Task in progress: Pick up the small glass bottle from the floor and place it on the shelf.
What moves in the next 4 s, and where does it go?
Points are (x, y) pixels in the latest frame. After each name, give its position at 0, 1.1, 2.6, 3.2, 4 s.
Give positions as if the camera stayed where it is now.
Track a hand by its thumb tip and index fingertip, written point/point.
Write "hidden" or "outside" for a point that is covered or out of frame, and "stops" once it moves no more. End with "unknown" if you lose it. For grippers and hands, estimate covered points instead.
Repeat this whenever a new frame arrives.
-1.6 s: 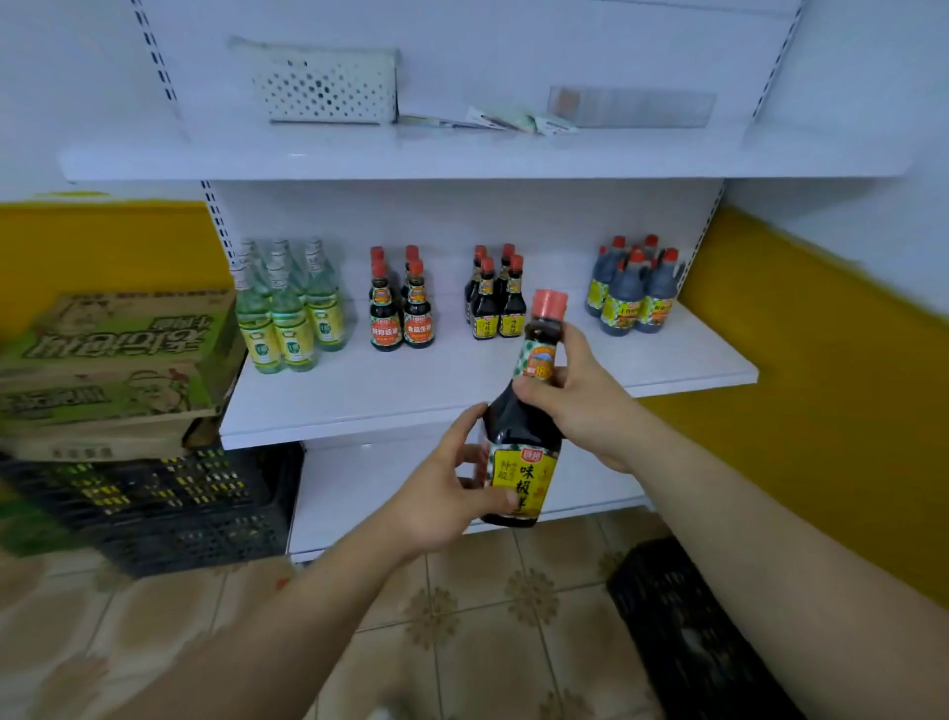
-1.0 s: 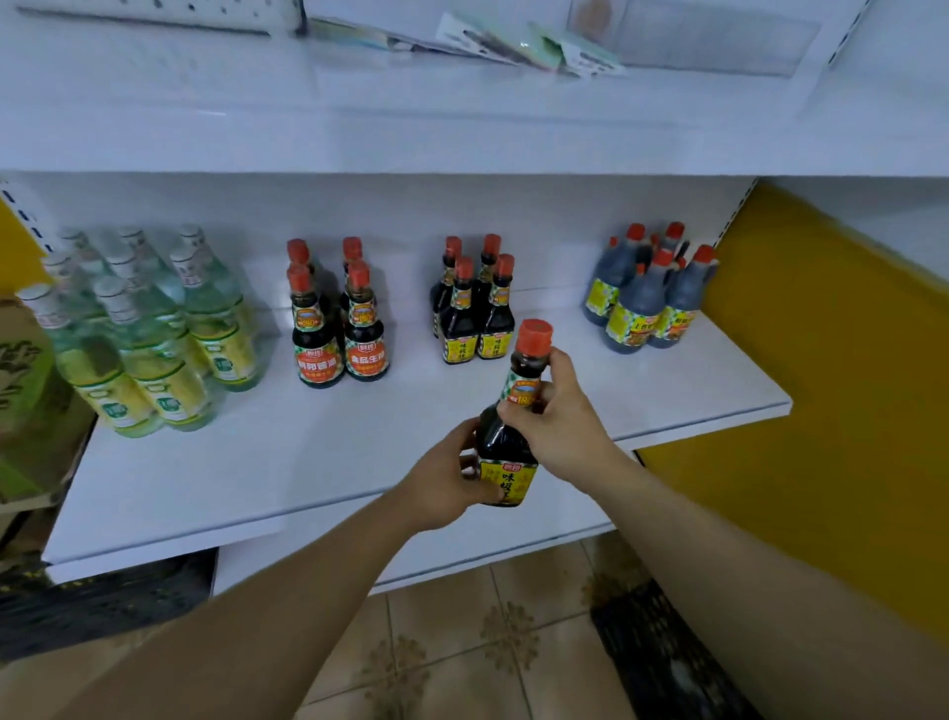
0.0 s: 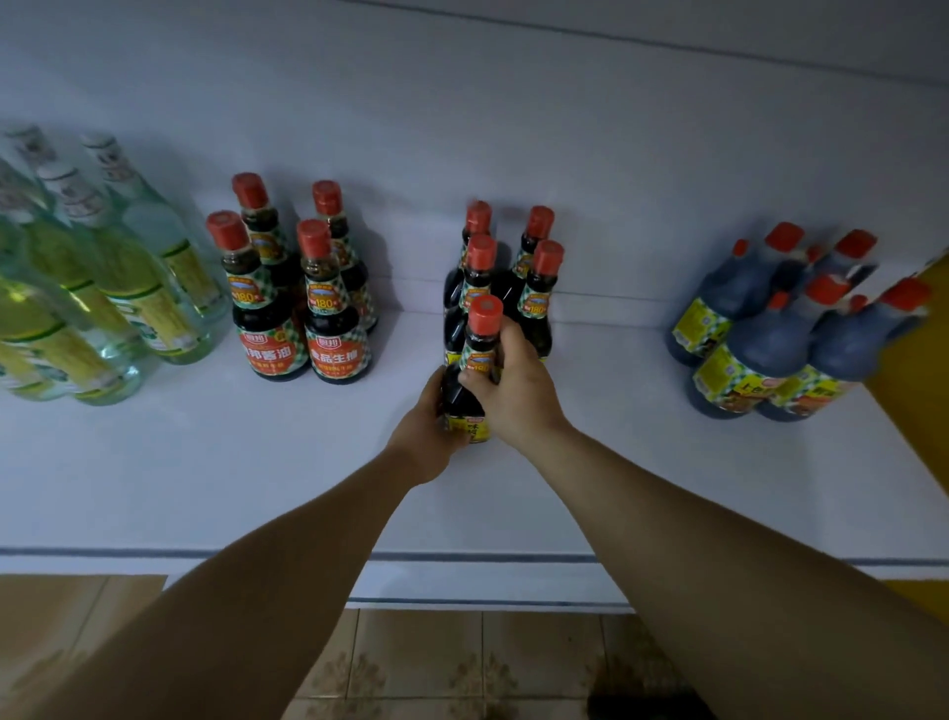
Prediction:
small dark glass bottle, yellow label, red cap: hidden outside (186, 669) outside hidden
left hand: (466, 434)/(448, 366) (166, 566)/(173, 418) (181, 714)/(163, 673) outside unknown
right hand: (461, 371)/(481, 315) (213, 493)/(317, 348) (185, 686)/(193, 654) outside unknown

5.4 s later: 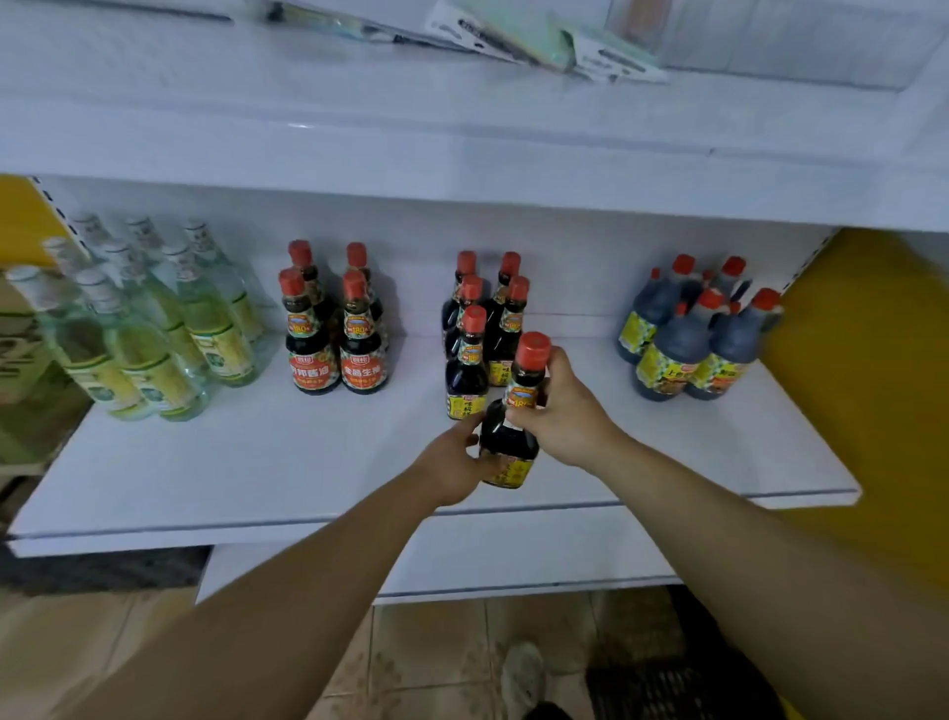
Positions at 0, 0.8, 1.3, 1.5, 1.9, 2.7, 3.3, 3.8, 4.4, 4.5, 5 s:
small dark glass bottle, yellow label, red cap: (513, 428) (515, 383) (517, 369) (516, 351) stops
left hand: (507, 458)/(487, 403) (502, 465)/(469, 426) (488, 454)/(457, 418) (452, 434)/(415, 399) (241, 572)/(191, 505) outside outside outside outside outside unknown
right hand: (505, 410)/(519, 353) (510, 376)/(514, 336) (516, 371)/(522, 322) (524, 356)/(536, 300) (288, 461)/(311, 365) outside outside/(43, 718) outside outside outside unknown

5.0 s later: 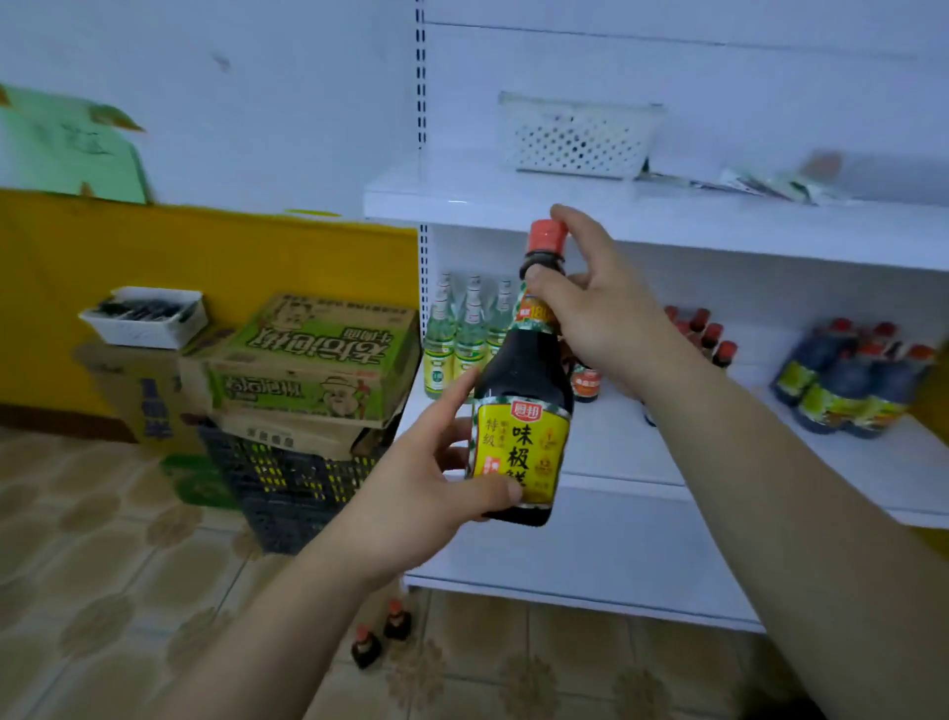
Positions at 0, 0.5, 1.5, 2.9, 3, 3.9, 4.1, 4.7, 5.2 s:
small dark glass bottle, yellow label, red cap: (525, 401) (791, 444) (736, 414) (711, 432) stops
left hand: (519, 492)/(486, 362) (803, 507)/(771, 401) (741, 450)/(720, 393) (713, 415)/(678, 388) (702, 407)/(665, 379) (372, 552)/(326, 525) (347, 571)/(303, 554) (355, 665)/(326, 646) (381, 669)/(350, 645)
right hand: (526, 265)/(541, 201) (826, 326)/(858, 273) (749, 383)/(772, 335) (744, 364)/(741, 340) (737, 355)/(732, 338) (361, 468)/(357, 429) (324, 483)/(324, 452) (350, 610)/(355, 577) (356, 637)/(351, 630)

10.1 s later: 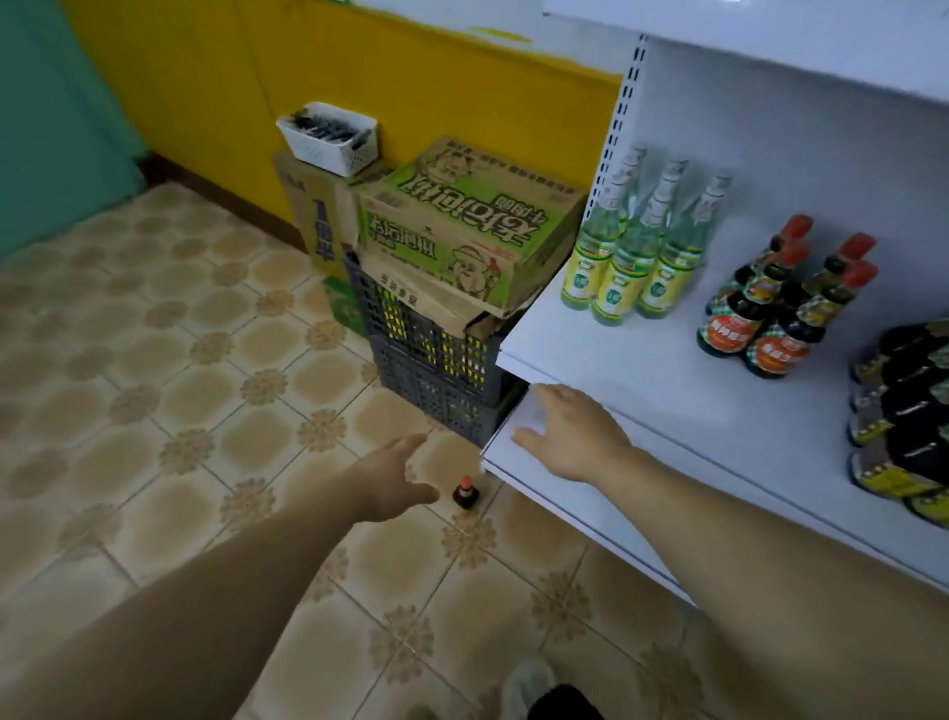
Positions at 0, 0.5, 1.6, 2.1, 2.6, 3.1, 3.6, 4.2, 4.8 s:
small dark glass bottle, yellow label, red cap: (466, 494) (466, 494) (446, 484) (410, 373) (841, 565) outside outside outside outside
left hand: (440, 488)/(425, 429) (422, 480)/(405, 447) (428, 514)/(432, 474) (352, 441)/(373, 361) (662, 684)/(746, 512) outside outside outside (940, 567)/(926, 502)
right hand: (512, 426)/(535, 382) (461, 437)/(476, 418) (445, 456)/(450, 448) (452, 254)/(444, 243) outside unknown

